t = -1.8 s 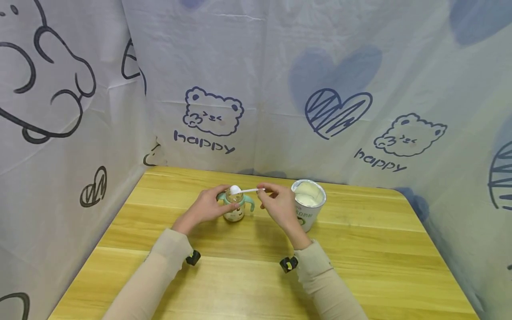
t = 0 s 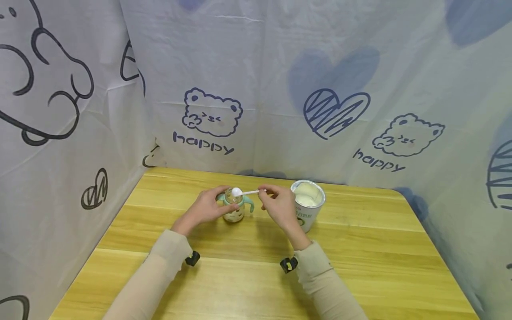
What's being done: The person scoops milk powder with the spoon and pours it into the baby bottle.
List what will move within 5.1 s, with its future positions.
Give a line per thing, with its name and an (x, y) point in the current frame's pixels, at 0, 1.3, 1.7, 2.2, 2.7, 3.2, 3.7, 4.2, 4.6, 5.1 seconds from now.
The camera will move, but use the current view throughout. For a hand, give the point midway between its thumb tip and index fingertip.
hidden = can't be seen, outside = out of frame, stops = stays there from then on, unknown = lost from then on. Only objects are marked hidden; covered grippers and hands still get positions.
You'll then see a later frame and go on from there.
white plastic measuring spoon: (247, 193) (283, 179) (298, 177) (310, 180) (316, 184) (320, 188) (320, 191) (320, 194) stops
left hand: (235, 195) (254, 184) (265, 183) (277, 182) (286, 184) (293, 188) (297, 189) stops
right hand: (257, 188) (295, 175) (310, 175) (321, 177) (328, 181) (331, 185) (330, 187) (326, 190) (323, 190) (317, 192)

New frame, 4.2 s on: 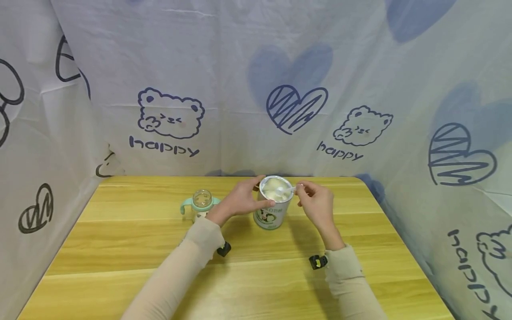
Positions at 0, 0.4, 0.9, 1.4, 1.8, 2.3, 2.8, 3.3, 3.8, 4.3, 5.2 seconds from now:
right hand: (294, 184) (290, 185) (285, 187) (284, 193) (282, 194) (283, 191) (291, 183) (292, 182) (289, 181) (286, 182) (292, 183)

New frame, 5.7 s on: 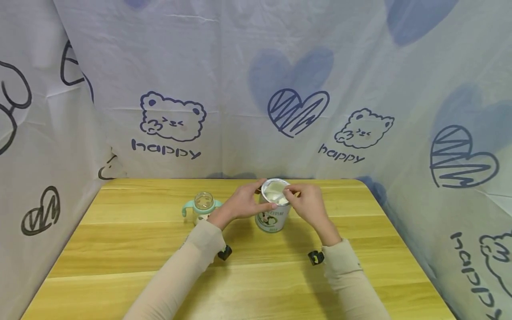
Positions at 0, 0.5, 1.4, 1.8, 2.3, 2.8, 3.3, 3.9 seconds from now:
white plastic measuring spoon: (282, 195) (279, 200) (286, 195) (285, 191) (285, 189) (286, 186) (281, 182) (264, 182)
left hand: (270, 190) (270, 191) (271, 192) (271, 191) (270, 192) (267, 192) (257, 186) (235, 183)
right hand: (281, 189) (277, 195) (285, 187) (290, 184) (293, 183) (297, 181) (293, 179) (275, 176)

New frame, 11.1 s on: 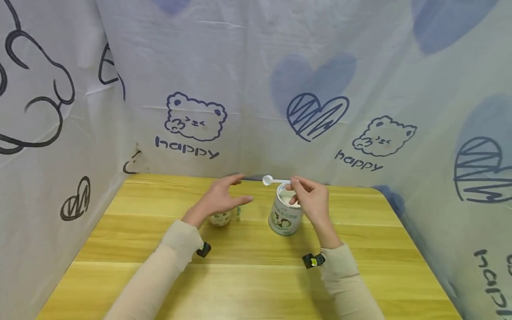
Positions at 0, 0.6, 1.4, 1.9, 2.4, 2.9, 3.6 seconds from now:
white plastic measuring spoon: (278, 181) (293, 184) (304, 190) (306, 195) (304, 197) (301, 195) (297, 197)
left hand: (248, 185) (265, 185) (283, 193) stops
right hand: (287, 178) (303, 181) (314, 187) (315, 190) (307, 194) (304, 191) (297, 194)

